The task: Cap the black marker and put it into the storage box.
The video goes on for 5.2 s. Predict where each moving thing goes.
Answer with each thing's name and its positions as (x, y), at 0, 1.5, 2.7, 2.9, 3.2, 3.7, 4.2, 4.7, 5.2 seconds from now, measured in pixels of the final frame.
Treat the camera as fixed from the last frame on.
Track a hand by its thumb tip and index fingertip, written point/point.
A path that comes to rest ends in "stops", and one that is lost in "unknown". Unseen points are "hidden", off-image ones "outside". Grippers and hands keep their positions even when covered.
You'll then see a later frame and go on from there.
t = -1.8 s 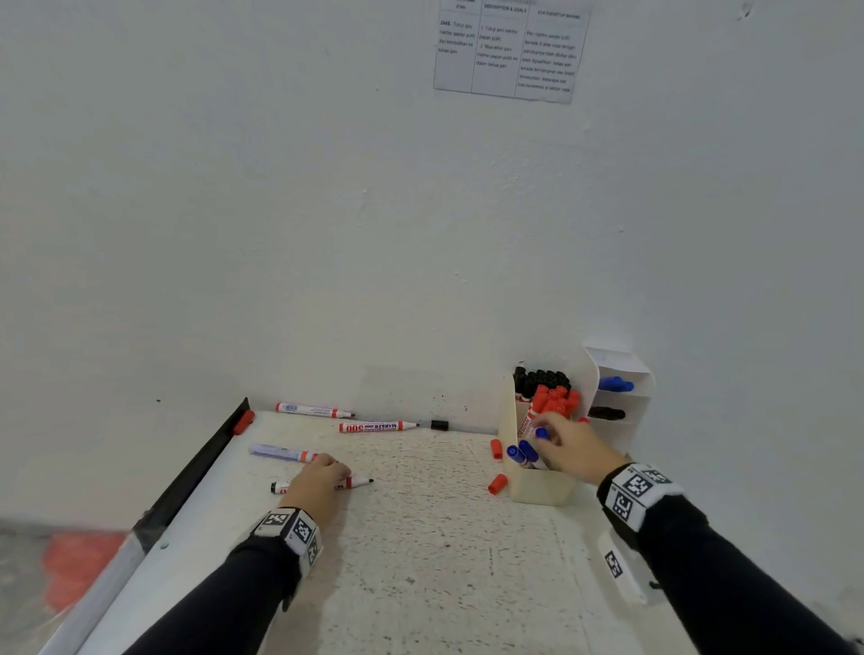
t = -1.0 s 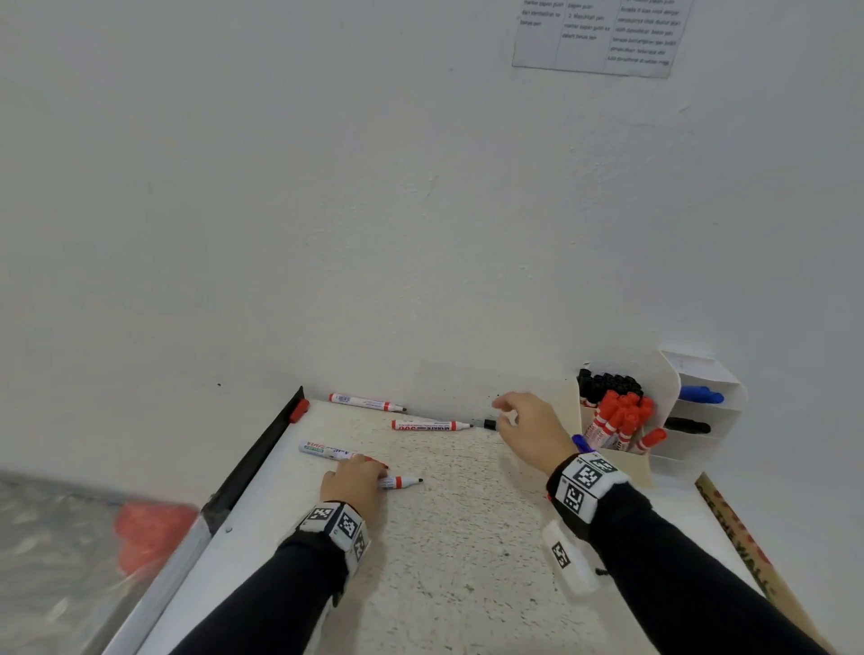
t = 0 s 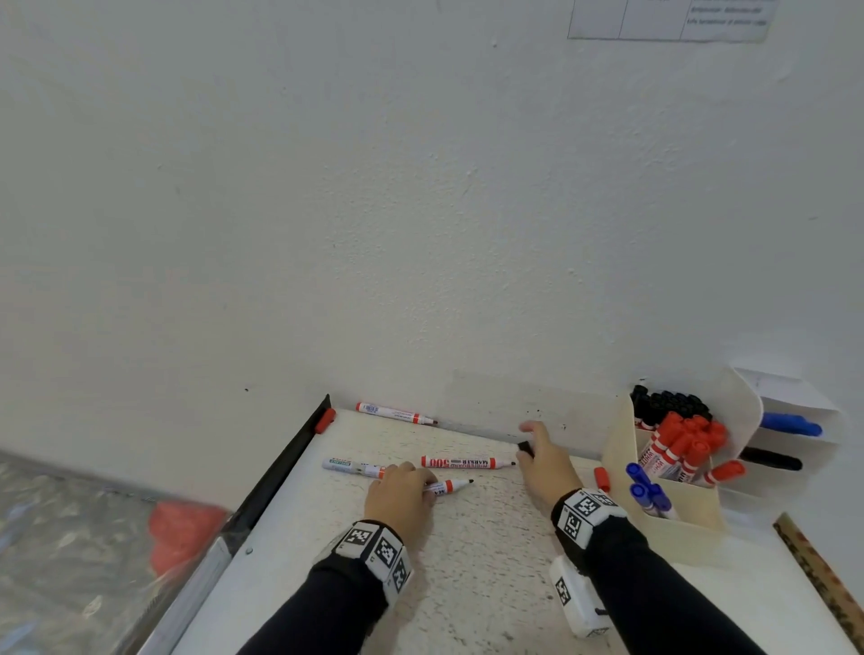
black whiteboard marker: (467, 462) (501, 474) outside (762, 374) (688, 376) (675, 359) (670, 383) (679, 371) (686, 375)
black marker cap: (525, 448) (533, 436) outside (817, 357) (717, 351) (700, 313) (701, 343) (709, 337) (710, 347)
red whiteboard marker: (437, 488) (486, 506) (484, 462) (486, 467) (479, 468) stops
left hand: (434, 481)/(437, 470) (490, 515)/(479, 491) (477, 485)/(477, 463) (479, 487)/(480, 468) (468, 480)/(471, 463) (462, 479)/(463, 461) (467, 480)/(466, 466) stops
right hand: (521, 448)/(515, 436) (519, 429)/(523, 442) outside (795, 350)/(789, 346) (709, 352)/(702, 351) (700, 321)/(689, 309) (693, 343)/(688, 340) (706, 337)/(696, 334) (706, 348)/(696, 345)

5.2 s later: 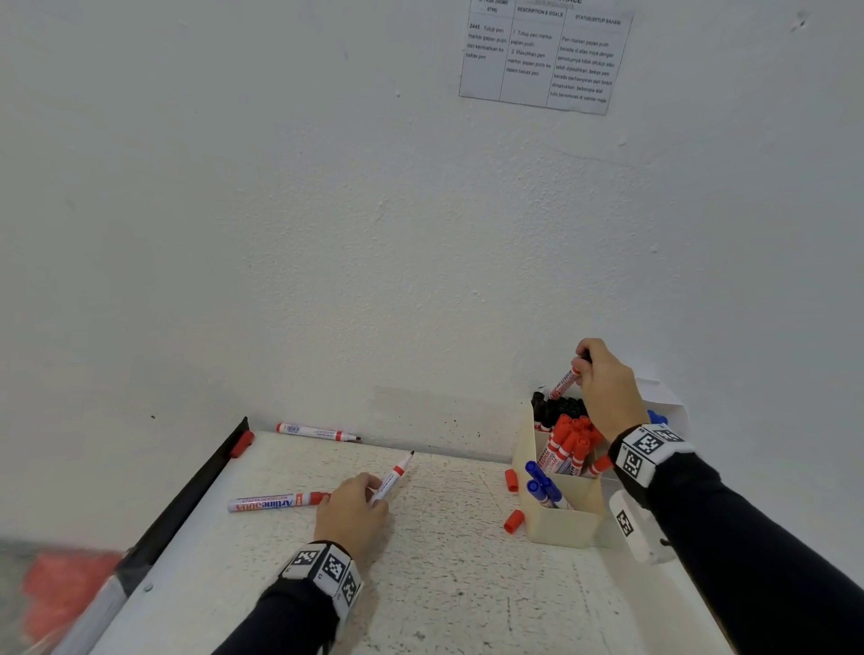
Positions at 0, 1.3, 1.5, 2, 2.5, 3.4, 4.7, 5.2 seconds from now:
black whiteboard marker: (567, 381) (676, 457) hidden hidden hidden hidden hidden hidden
red whiteboard marker: (391, 478) (392, 477) (389, 474) (391, 474) (407, 494) (415, 499) (560, 433) (550, 455)
red Artline 500A marker: (277, 501) (277, 501) (277, 501) (277, 501) (277, 501) (277, 501) (282, 506) (307, 515)
red marker cap: (514, 521) (514, 521) (514, 521) (491, 495) (467, 469) (446, 479) (574, 391) (556, 438)
left hand: (382, 493)/(383, 481) (384, 494)/(386, 480) (387, 494)/(382, 476) (374, 487)/(384, 477) (398, 505)/(402, 498) (423, 502)/(420, 516) (302, 498)/(307, 485) (307, 499)/(300, 497)
right hand: (582, 358)/(576, 355) (664, 450)/(669, 437) (615, 413)/(610, 410) (490, 525)/(500, 504) (460, 471)/(457, 461) (441, 452)/(451, 490) (568, 387)/(562, 390) (563, 441)/(545, 437)

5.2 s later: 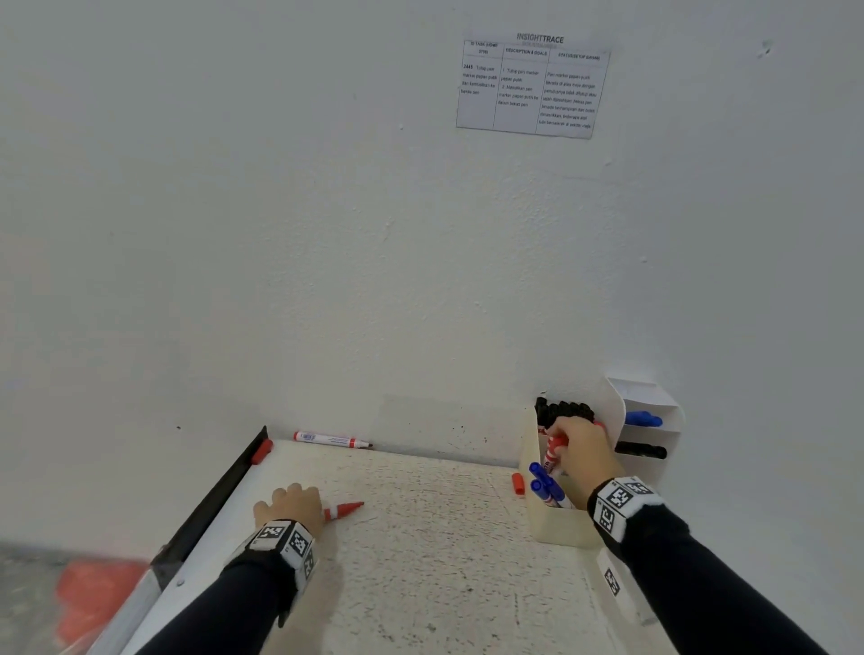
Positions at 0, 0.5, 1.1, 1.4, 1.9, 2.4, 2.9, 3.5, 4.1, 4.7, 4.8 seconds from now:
red Artline 500A marker: (324, 513) (356, 504) (370, 505) (363, 506) (352, 505) (365, 508) (389, 509) (409, 467) (423, 456) (416, 484) (404, 482)
red marker cap: (518, 483) (518, 483) (518, 483) (518, 483) (474, 480) (424, 476) (414, 496) (421, 456) (438, 450) (423, 483) (411, 481)
left hand: (323, 500)/(317, 499) (362, 494)/(346, 507) (374, 497)/(360, 505) (366, 503)/(356, 509) (348, 502)/(349, 501) (363, 506)/(363, 500) (390, 506)/(392, 498) (416, 459)/(416, 485) (427, 453)/(438, 452) (412, 470)/(409, 483) (405, 467)/(402, 485)
right hand: (564, 443)/(547, 439) (555, 448)/(531, 439) (509, 419)/(496, 410) (463, 490)/(476, 468) (500, 487)/(509, 478) (427, 481)/(419, 471) (416, 470)/(418, 496) (422, 426)/(432, 454) (442, 426)/(441, 451) (410, 453)/(425, 492) (404, 457)/(417, 488)

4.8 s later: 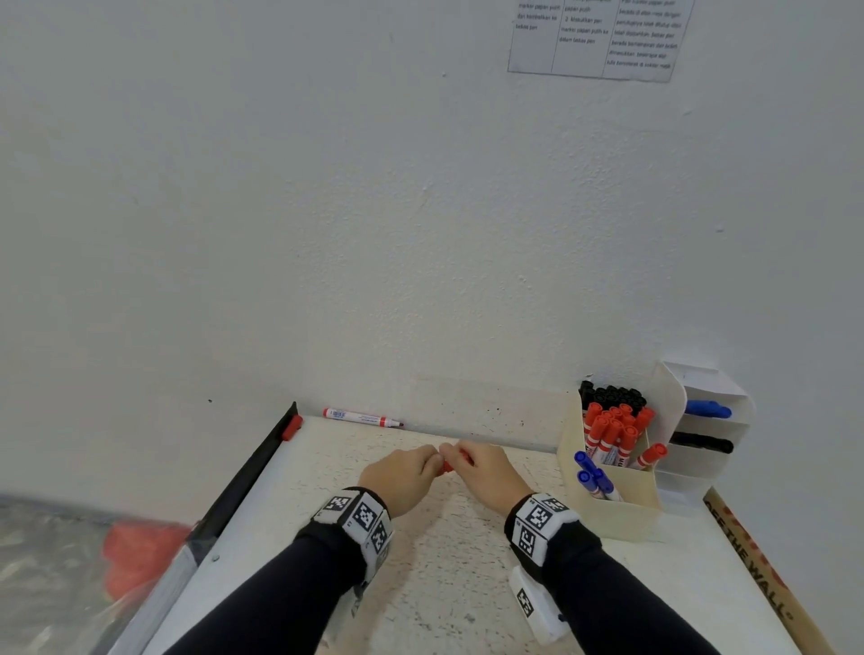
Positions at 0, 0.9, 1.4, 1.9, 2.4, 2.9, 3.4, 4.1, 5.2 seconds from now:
red Artline 500A marker: (441, 467) (400, 474) (326, 461) (271, 450) (291, 453) (354, 459) (412, 438) (564, 447) (680, 469)
red whiteboard marker: (363, 419) (363, 419) (363, 419) (363, 419) (363, 419) (363, 419) (363, 419) (356, 416) (468, 472)
red marker cap: (448, 466) (513, 461) (537, 476) (561, 492) stops
red marker cap: (292, 428) (292, 428) (292, 428) (293, 420) (333, 427) (374, 446) (427, 427) (567, 373) (677, 469)
left hand: (442, 451)/(438, 469) (398, 451)/(399, 489) (330, 450)/(328, 468) (268, 451)/(271, 472) (284, 454)/(289, 451) (364, 460)/(360, 438) (417, 442)/(417, 432) (389, 429)/(394, 413) (474, 471)/(462, 473)
right hand: (440, 440)/(453, 472) (511, 470)/(500, 461) (467, 449)/(464, 421) (306, 455)/(282, 424) (339, 428)/(336, 418) (377, 433)/(378, 442) (428, 400)/(440, 434) (552, 369)/(556, 376) (670, 468)/(680, 452)

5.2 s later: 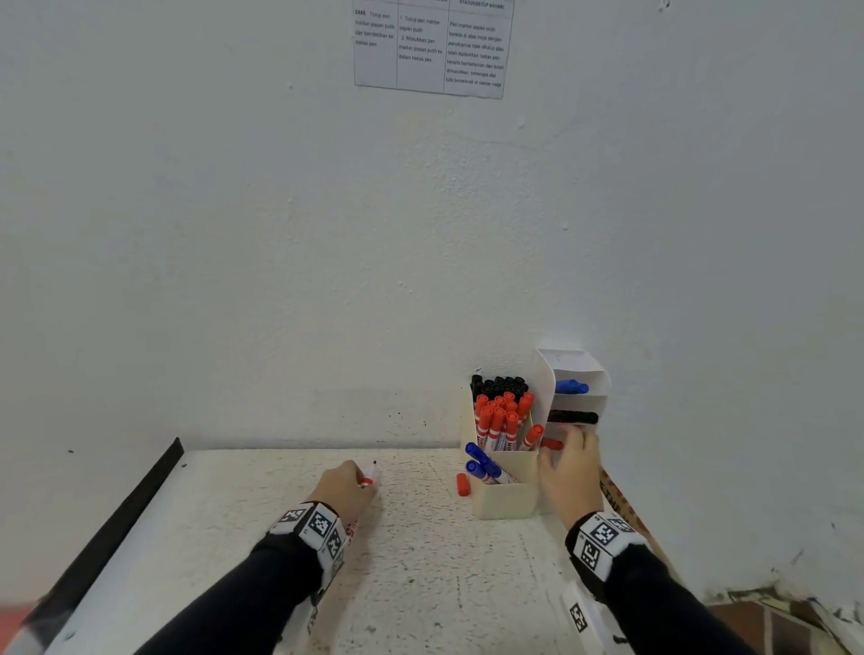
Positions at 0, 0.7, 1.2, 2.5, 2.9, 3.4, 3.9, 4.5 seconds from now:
red whiteboard marker: (366, 481) (327, 502) (331, 519) (495, 470) (537, 410) (523, 418) hidden hidden
red marker cap: (463, 483) (438, 496) (419, 506) (506, 415) (545, 382) (524, 404) hidden hidden
bunch of blue markers: (483, 463) (483, 463) (483, 463) (483, 463) (483, 462) (494, 464) (495, 462) (517, 465)
left hand: (374, 478)/(362, 482) (338, 499)/(328, 504) (333, 515)/(330, 513) (467, 457)/(472, 452) (494, 467)/(461, 432) (492, 473)/(511, 440) (491, 476)/(501, 446) (505, 482)/(507, 442)
right hand: (547, 445)/(555, 429) (423, 497)/(444, 467) (421, 508)/(427, 508) (498, 404)/(496, 415) (542, 379)/(537, 374) (530, 411)/(520, 401) (526, 448)/(516, 440) (517, 485)/(511, 450)

